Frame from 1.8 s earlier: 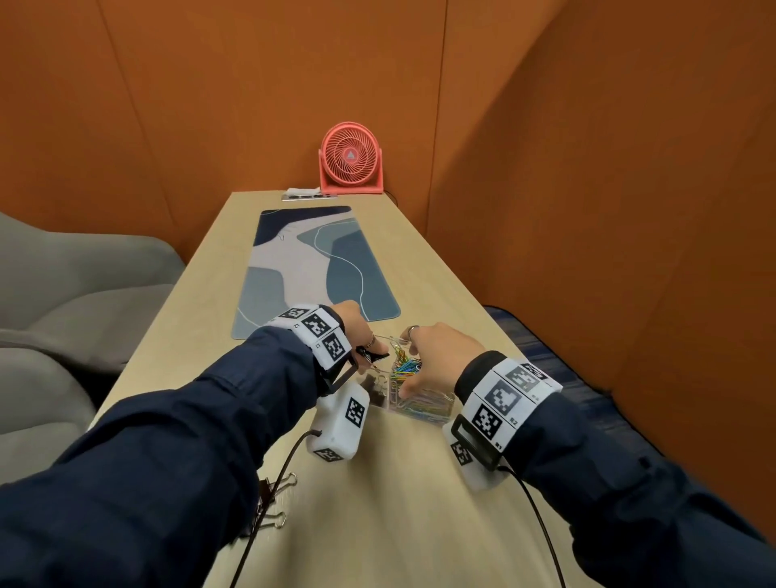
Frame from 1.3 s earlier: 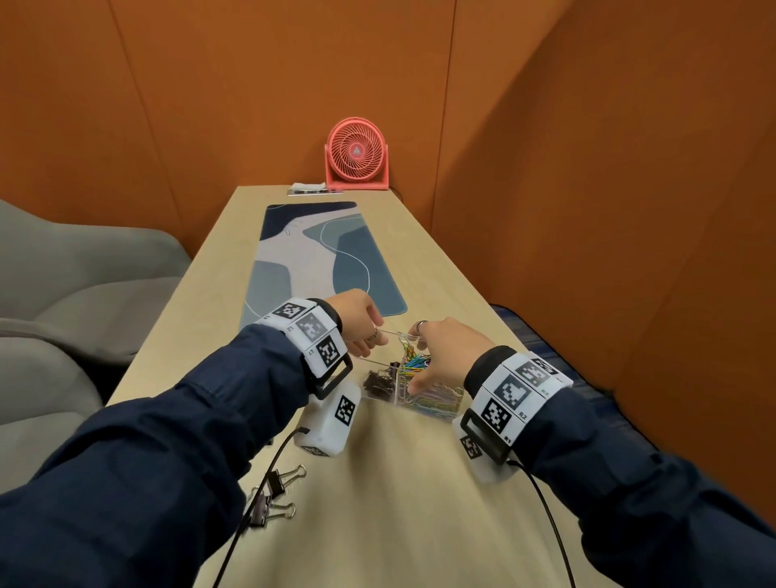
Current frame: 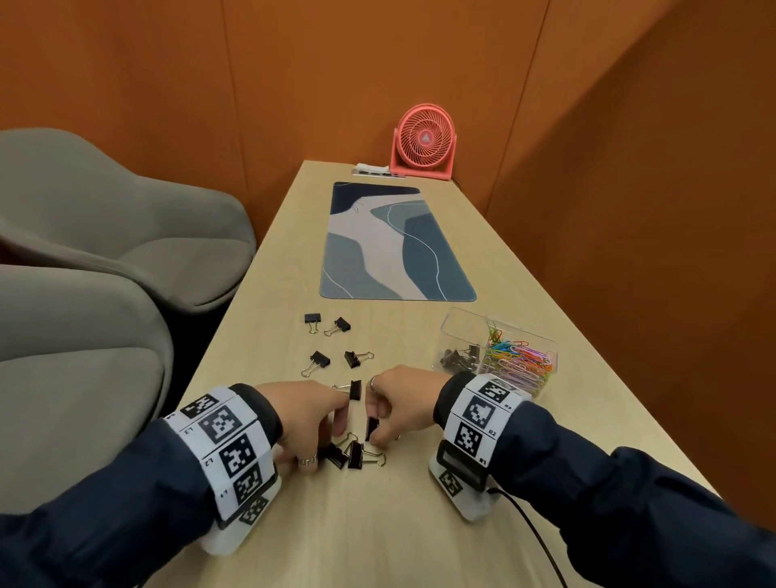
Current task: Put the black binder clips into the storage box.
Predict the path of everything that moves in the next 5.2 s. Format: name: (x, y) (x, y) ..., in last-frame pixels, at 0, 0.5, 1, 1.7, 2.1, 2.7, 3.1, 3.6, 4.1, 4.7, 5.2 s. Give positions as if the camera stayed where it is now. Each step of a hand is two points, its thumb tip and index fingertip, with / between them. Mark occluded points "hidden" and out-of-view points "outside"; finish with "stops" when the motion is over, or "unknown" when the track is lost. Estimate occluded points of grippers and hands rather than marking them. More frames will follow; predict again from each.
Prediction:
black binder clip: (371, 428) (380, 413) (339, 318) (299, 347) (279, 362) (296, 368) (335, 357) hidden hidden hidden hidden
black binder clip: hidden (303, 423) (300, 332) (289, 336) (277, 347) (295, 351) (331, 341) hidden hidden hidden hidden
black binder clip: (356, 456) (356, 456) (356, 456) (356, 456) (356, 456) (348, 339) (337, 338) hidden hidden hidden hidden
left hand: (312, 461)/(339, 430) (298, 423)/(332, 401) (304, 329)/(312, 315) (331, 320)/(339, 315) (285, 329)/(313, 322) (306, 335)/(334, 332) (345, 322)/(363, 321) (455, 313)/(461, 311) (465, 334)/(463, 334) (469, 270)/(465, 268) (452, 296)/(458, 291)
right hand: (367, 438)/(370, 416) (375, 420)/(384, 400) (333, 325)/(346, 313) (297, 336)/(292, 328) (334, 417)/(356, 401) (335, 351)/(347, 333) (360, 309)/(368, 286) (477, 366)/(489, 327) (481, 366)/(487, 328) (481, 370)/(483, 322) (478, 371)/(479, 322)

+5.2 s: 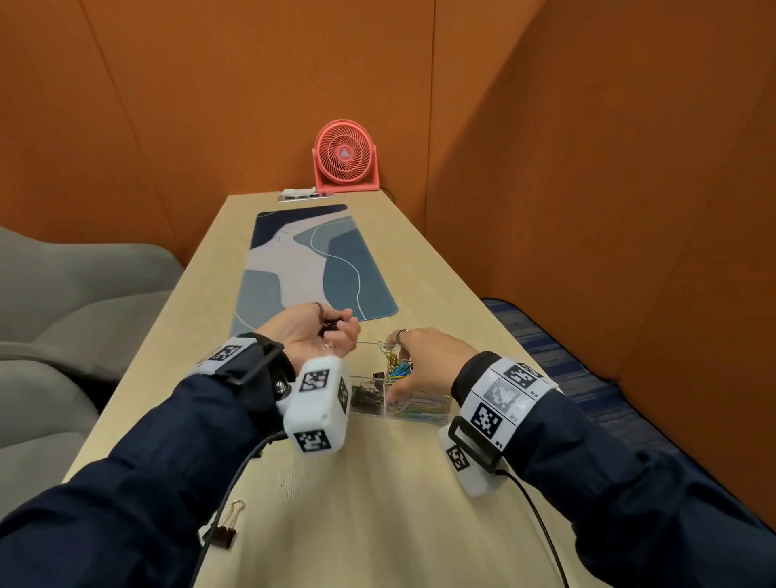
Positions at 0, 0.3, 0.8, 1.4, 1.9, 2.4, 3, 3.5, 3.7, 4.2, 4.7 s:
black binder clip: (256, 446) (256, 446) (256, 446) (256, 446) (256, 446) (256, 446) (256, 446) (273, 441) (273, 410) (175, 405) (173, 408)
black binder clip: (213, 462) (213, 462) (213, 462) (213, 462) (213, 462) (213, 462) (213, 462) (215, 457) (211, 424) (181, 418) (151, 412)
left hand: (344, 323)/(346, 317) (361, 347)/(367, 363) (367, 359)/(347, 368) (354, 325)/(381, 318) (378, 352)/(368, 326) (336, 341)/(334, 330) (188, 464)/(227, 434) (211, 460)/(236, 442) (212, 414)/(224, 399) (176, 361)/(216, 370) (156, 375)/(193, 384)
right hand: (381, 398)/(384, 342) (382, 398)/(383, 343) (379, 396)/(382, 341) (376, 397)/(380, 343) (377, 397)/(380, 346) (369, 399)/(377, 336) (250, 457)/(249, 421) (266, 451)/(279, 434) (262, 423)/(266, 406) (170, 389)/(180, 387) (264, 412)/(261, 399)

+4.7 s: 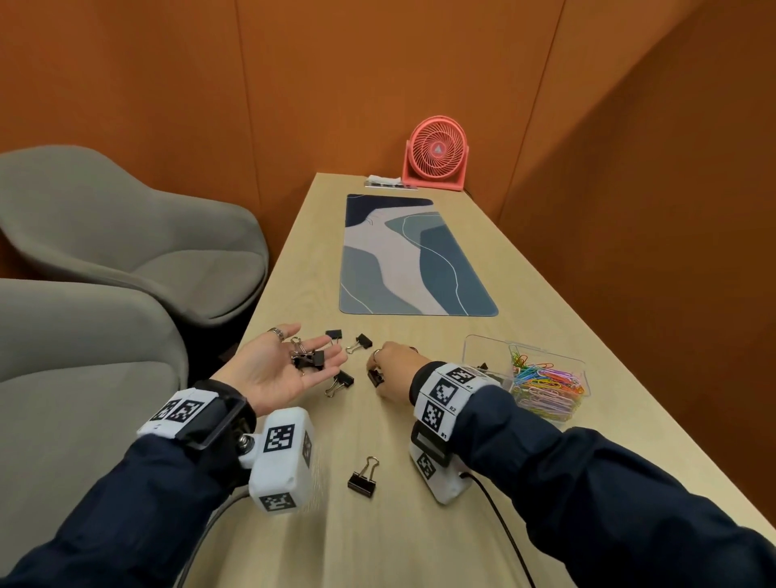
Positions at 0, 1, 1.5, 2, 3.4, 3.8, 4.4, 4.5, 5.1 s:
black binder clip: (343, 379) (343, 379) (343, 379) (343, 379) (343, 379) (343, 379) (343, 379) (345, 377) (359, 324)
black binder clip: (376, 376) (371, 353) hidden hidden hidden hidden hidden hidden hidden
black binder clip: (315, 360) (373, 362) hidden hidden hidden hidden hidden hidden hidden
black binder clip: (299, 360) (363, 364) hidden hidden hidden hidden hidden hidden hidden
black binder clip: (361, 484) (361, 484) (361, 484) (361, 484) (361, 484) (365, 485) (350, 465) (346, 446) (278, 333)
left hand: (304, 328)/(334, 342) (374, 335)/(395, 341) (478, 343)/(500, 350) (485, 354)/(499, 357) (431, 369)/(423, 367) (365, 510)/(377, 466) (343, 465)/(359, 441) (338, 447)/(360, 422) (291, 323)/(307, 321)
right hand: (382, 382)/(374, 370) (392, 328)/(395, 307) (509, 393)/(511, 359) (512, 398)/(511, 358) (474, 350)/(477, 318) (398, 392)/(392, 383) (354, 397)/(331, 364) (349, 393)/(334, 370) (343, 329)/(353, 315)

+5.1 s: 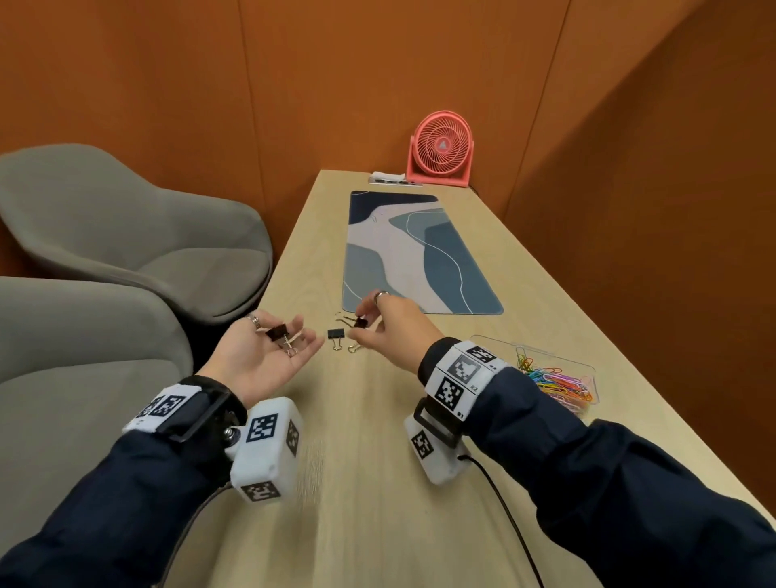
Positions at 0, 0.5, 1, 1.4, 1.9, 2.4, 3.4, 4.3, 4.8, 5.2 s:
black binder clip: (336, 333) (336, 333) (336, 333) (336, 333) (336, 333) (350, 341) hidden hidden hidden hidden
black binder clip: (364, 339) (364, 339) (366, 342) (311, 327) (295, 354) (290, 357) hidden hidden hidden hidden
black binder clip: (360, 323) (313, 352) (303, 357) (305, 359) (298, 362) (294, 365) hidden hidden hidden hidden
black binder clip: (278, 332) (296, 345) (285, 349) (287, 351) (278, 350) (275, 352) hidden hidden hidden hidden
left hand: (291, 322)/(307, 320) (298, 331)/(333, 327) (286, 337)/(320, 338) (285, 331)/(322, 334) (281, 333)/(312, 335) (279, 335)/(308, 336) (390, 322)/(384, 324) (502, 344)/(501, 352) (498, 356)/(510, 349) (493, 353)/(500, 343)
right hand: (344, 328)/(355, 314) (361, 320)/(359, 307) (367, 346)/(370, 343) (302, 338)/(309, 323) (350, 336)/(332, 318) (347, 346)/(357, 342) (435, 319)/(438, 305) (522, 335)/(520, 355) stops

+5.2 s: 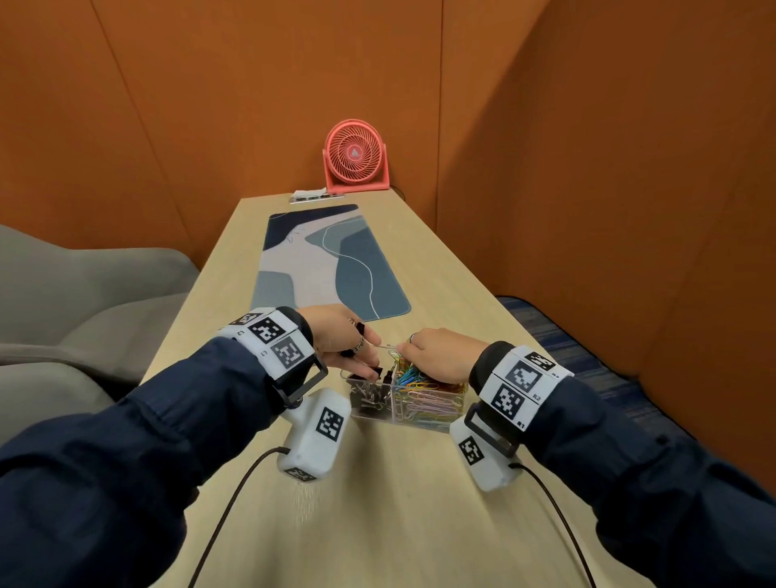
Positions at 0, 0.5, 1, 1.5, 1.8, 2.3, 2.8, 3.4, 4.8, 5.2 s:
left hand: (370, 359)/(377, 348) (357, 348)/(380, 338) (366, 348)/(380, 342) (337, 346)/(341, 346) (337, 342)/(341, 346) (355, 320)/(353, 316) (342, 313)/(345, 326) (313, 315)/(341, 334) (338, 361)/(348, 309) (357, 400)/(362, 360)
right hand: (398, 341)/(410, 358) (393, 338)/(402, 352) (366, 315)/(366, 316) (376, 349)/(376, 339) (365, 333)/(364, 328) (362, 295)/(357, 306) (371, 290)/(371, 299) (357, 358)/(362, 345) (367, 307)/(368, 308) (363, 338)/(350, 330)

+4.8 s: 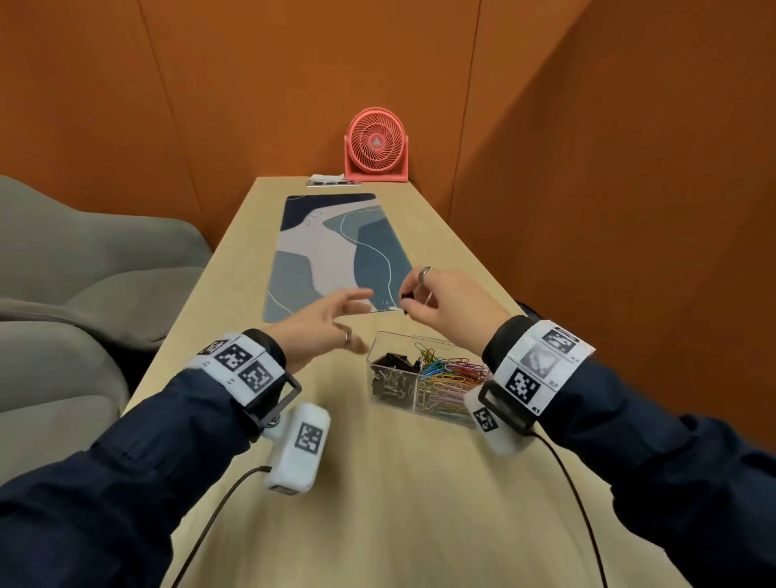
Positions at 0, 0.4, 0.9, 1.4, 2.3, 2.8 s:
clear plastic storage box: (428, 379) (428, 379) (428, 379) (428, 379) (372, 367) (359, 340)
left hand: (365, 346)/(377, 296) (380, 387)/(388, 348) (383, 394)/(386, 352) (379, 394)/(379, 353) (332, 380)/(325, 340) (322, 348)/(316, 313)
right hand: (401, 296)/(400, 297) (392, 326)/(378, 317) (381, 333)/(378, 334) (373, 349)/(378, 345) (416, 361)/(411, 325) (399, 329)/(398, 296)

